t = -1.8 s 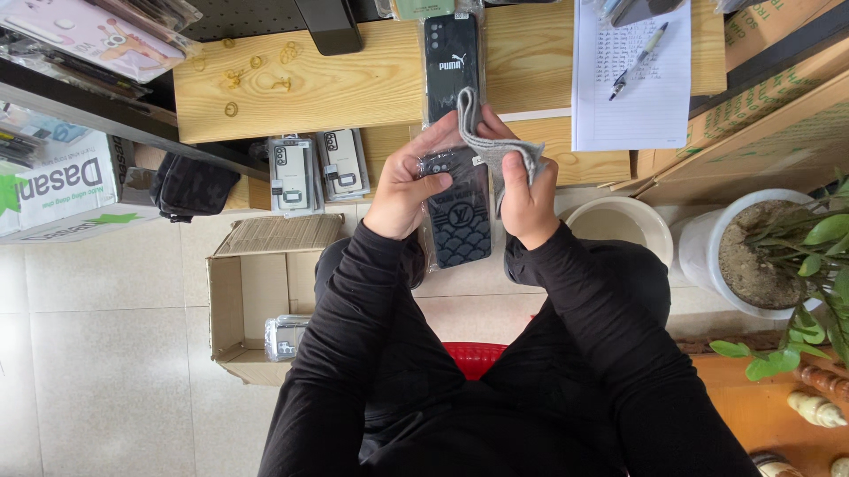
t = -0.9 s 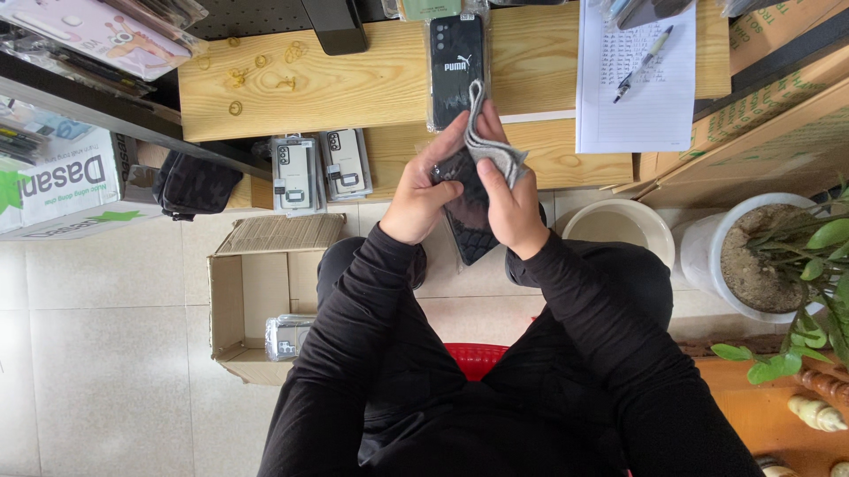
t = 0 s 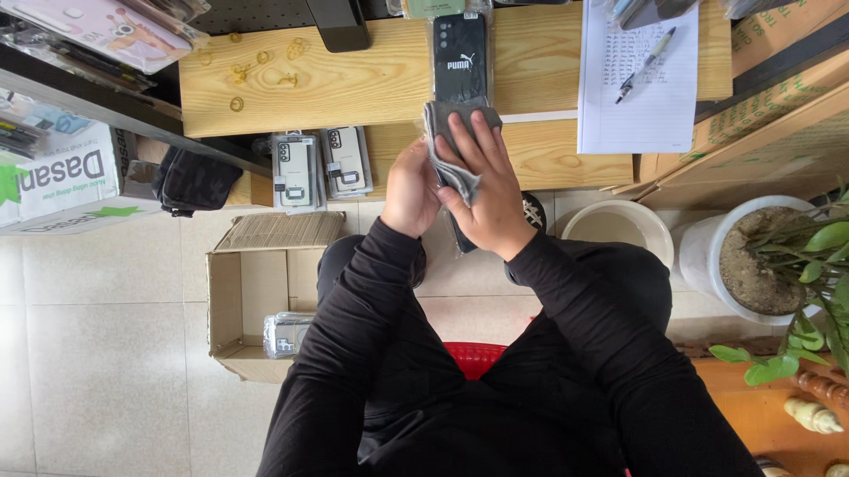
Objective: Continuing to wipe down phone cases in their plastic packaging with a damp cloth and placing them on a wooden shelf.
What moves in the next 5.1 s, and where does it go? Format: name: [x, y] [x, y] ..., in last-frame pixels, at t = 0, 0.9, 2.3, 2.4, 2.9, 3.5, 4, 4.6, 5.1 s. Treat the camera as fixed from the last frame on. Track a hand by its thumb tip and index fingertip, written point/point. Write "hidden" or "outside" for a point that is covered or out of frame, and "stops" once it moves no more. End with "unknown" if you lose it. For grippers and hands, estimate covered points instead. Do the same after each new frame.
black patterned phone case in plastic sleeve: [459, 199] [423, 145] [450, 128] [456, 130] [389, 106] [469, 133] [468, 145] [496, 188] [427, 125]
gray folded cloth: [458, 146] [449, 164] [529, 134] [536, 133] [471, 178] [529, 169] [474, 161] [540, 113] [443, 196]
left hand: [429, 138]/[447, 144] [368, 109]/[391, 96] [470, 153]/[461, 127] [477, 158]/[468, 132] [409, 134]/[403, 122] [440, 136]/[432, 113] [418, 148]/[476, 129] [483, 204]/[502, 148] [384, 126]/[419, 94]
right hand: [438, 192]/[435, 143] [430, 218]/[415, 208] [542, 138]/[523, 96] [548, 140]/[537, 97] [497, 169]/[487, 163] [490, 168]/[504, 148] [434, 229]/[422, 171] [564, 130]/[532, 89] [413, 255]/[402, 200]

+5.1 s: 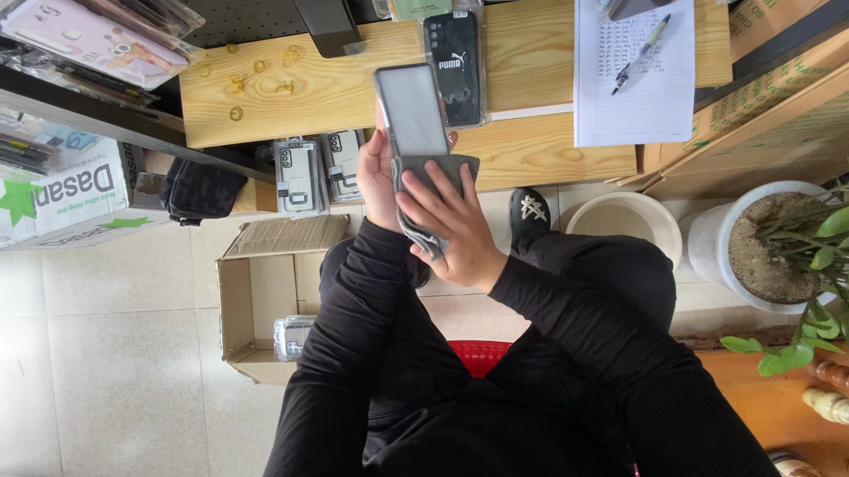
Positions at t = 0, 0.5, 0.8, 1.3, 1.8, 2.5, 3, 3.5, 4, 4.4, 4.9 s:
black patterned phone case in plastic sleeve: [417, 126] [477, 177] [494, 192] [466, 201] [465, 195] [463, 221] [463, 223] [454, 209] [441, 193] [463, 210] [411, 144]
gray folded cloth: [435, 196] [486, 142] [509, 134] [471, 144] [479, 151] [466, 156] [468, 160] [490, 150] [513, 142] [489, 138] [504, 142]
left hand: [374, 129]/[408, 96] [472, 169]/[473, 126] [487, 210]/[494, 140] [468, 186]/[482, 171] [474, 190]/[488, 183] [472, 192]/[473, 137] [463, 196]/[468, 165] [453, 187]/[449, 117] [433, 175]/[426, 106] [458, 192]/[462, 126] [369, 113]/[381, 117]
right hand: [407, 255]/[395, 201] [480, 191]/[467, 126] [522, 163]/[496, 111] [476, 193]/[445, 152] [470, 178]/[451, 143] [456, 220]/[434, 164] [456, 224]/[426, 175] [495, 169]/[467, 145] [552, 145]/[538, 142] [484, 159]/[479, 117] [505, 159]/[488, 136]

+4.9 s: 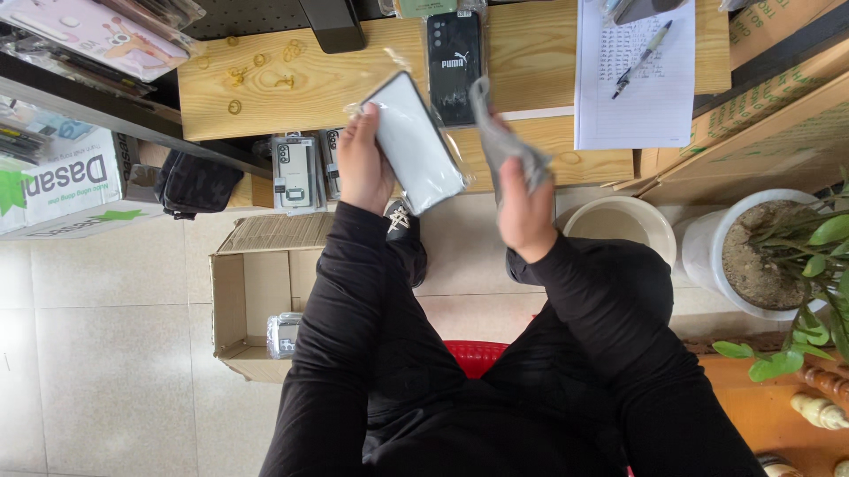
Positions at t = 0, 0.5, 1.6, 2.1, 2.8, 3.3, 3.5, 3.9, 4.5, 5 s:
black patterned phone case in plastic sleeve: [413, 143] [435, 166] [427, 134] [495, 205] [424, 132] [497, 195] [477, 199] [464, 185] [473, 182] [464, 190]
gray folded cloth: [507, 143] [465, 148] [437, 172] [514, 123] [434, 191] [515, 135] [485, 144] [470, 147] [479, 149] [507, 141]
left hand: [371, 111]/[383, 115] [411, 118]/[424, 125] [382, 117]/[430, 104] [504, 191]/[508, 143] [410, 146]/[412, 112] [500, 212]/[495, 136] [487, 193]/[493, 147] [471, 180]/[482, 169] [482, 189]/[493, 183] [466, 180]/[486, 136]
right hand: [507, 161]/[492, 137] [459, 182]/[452, 134] [410, 226]/[399, 176] [512, 135]/[506, 92] [430, 229]/[416, 177] [525, 171]/[499, 109] [496, 196]/[466, 136] [466, 182]/[449, 143] [487, 158]/[472, 123] [521, 117]/[522, 138]

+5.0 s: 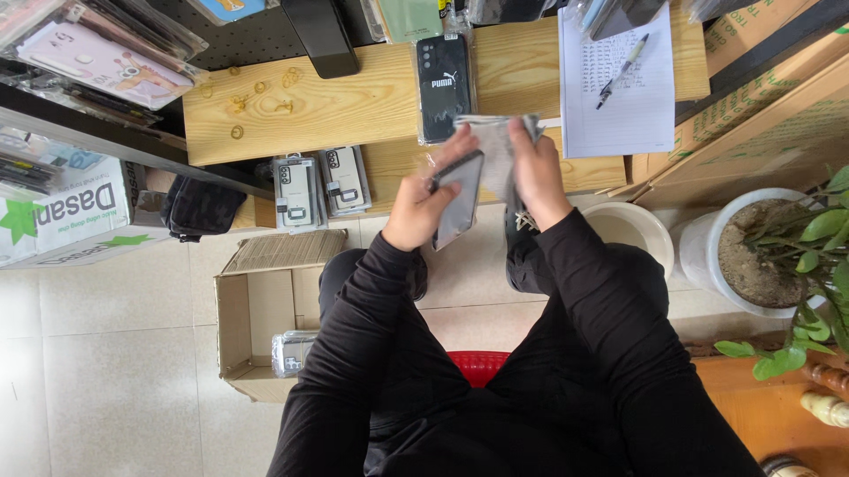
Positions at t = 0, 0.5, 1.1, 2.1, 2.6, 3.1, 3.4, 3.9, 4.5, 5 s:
black patterned phone case in plastic sleeve: [456, 199] [425, 184] [425, 178] [447, 116] [443, 84] [445, 88] [438, 99] [434, 162] [416, 351] [386, 429]
gray folded cloth: [497, 152] [519, 113] [518, 99] stops
stack of plastic-wrapped phone cases: [443, 86] [443, 86] [443, 86] [443, 86] [443, 86] [440, 93] [432, 106] [427, 175] [404, 376] outside
left hand: [458, 189]/[475, 147] [417, 168]/[404, 117] [407, 159]/[388, 118] [383, 119]/[383, 118] [444, 111]/[417, 87] [434, 96]/[412, 96] [432, 117]/[416, 113] [448, 203]/[414, 167] [428, 377]/[360, 310] [364, 391]/[413, 357]
right hand: [509, 129]/[512, 149] [560, 93]/[542, 95] [541, 98]/[531, 105] [470, 153]/[473, 148] [462, 115]/[482, 94] [460, 119]/[482, 120] [454, 135]/[477, 126] [453, 218]/[482, 177] [394, 393]/[399, 377] outside/[437, 454]

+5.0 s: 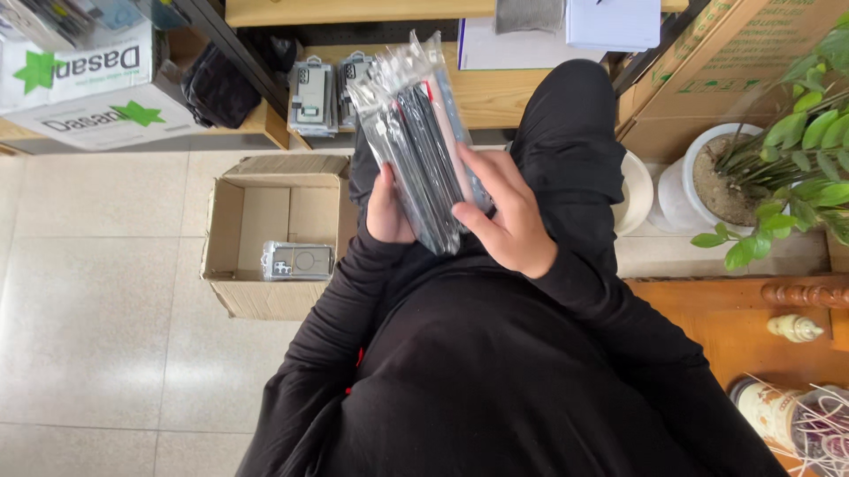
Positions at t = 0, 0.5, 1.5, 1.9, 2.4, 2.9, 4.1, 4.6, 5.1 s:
black patterned phone case in plastic sleeve: [405, 179] [415, 255] stops
stack of plastic-wrapped phone cases: [422, 156] [446, 244] [450, 246] [454, 248] [454, 245] [450, 244] [451, 243] [452, 238] [447, 247]
left hand: [383, 166]/[429, 149] [397, 222]/[447, 212] [398, 241]/[439, 252] [404, 241]/[441, 252] [404, 236]/[440, 246] [400, 237]/[435, 242] [400, 237]/[431, 238] [403, 235]/[430, 242] [399, 232]/[442, 234]
right hand: [451, 209]/[459, 152] [478, 318]/[508, 238] [496, 293]/[469, 270] [478, 303]/[477, 260] [474, 299]/[479, 256] [476, 295]/[469, 257] [487, 295]/[450, 280] stops

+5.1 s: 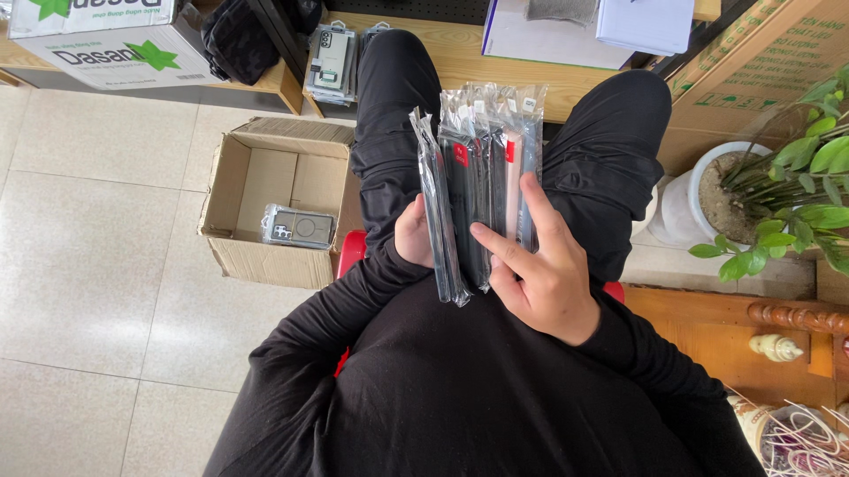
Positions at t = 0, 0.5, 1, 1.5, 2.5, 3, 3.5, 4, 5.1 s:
black patterned phone case in plastic sleeve: [434, 219] [439, 216] [441, 215] [445, 181] [457, 128] [534, 119] [518, 101] [512, 105] [582, 43]
stack of plastic-wrapped phone cases: [483, 192] [487, 192] [490, 191] [471, 151] [460, 101] [531, 99] [513, 83] [509, 87] [558, 29]
left hand: [421, 192]/[466, 195] [425, 186]/[460, 199] [428, 196]/[469, 198] [439, 177]/[448, 152] [453, 142]/[414, 63] outside outside outside outside
right hand: [506, 258]/[472, 236] [458, 280]/[476, 230] [472, 268]/[484, 224] [480, 233]/[504, 157] [411, 172]/[430, 127] [509, 147]/[519, 141] [502, 119]/[518, 82] [500, 116]/[506, 95] [591, 44]/[554, 24]

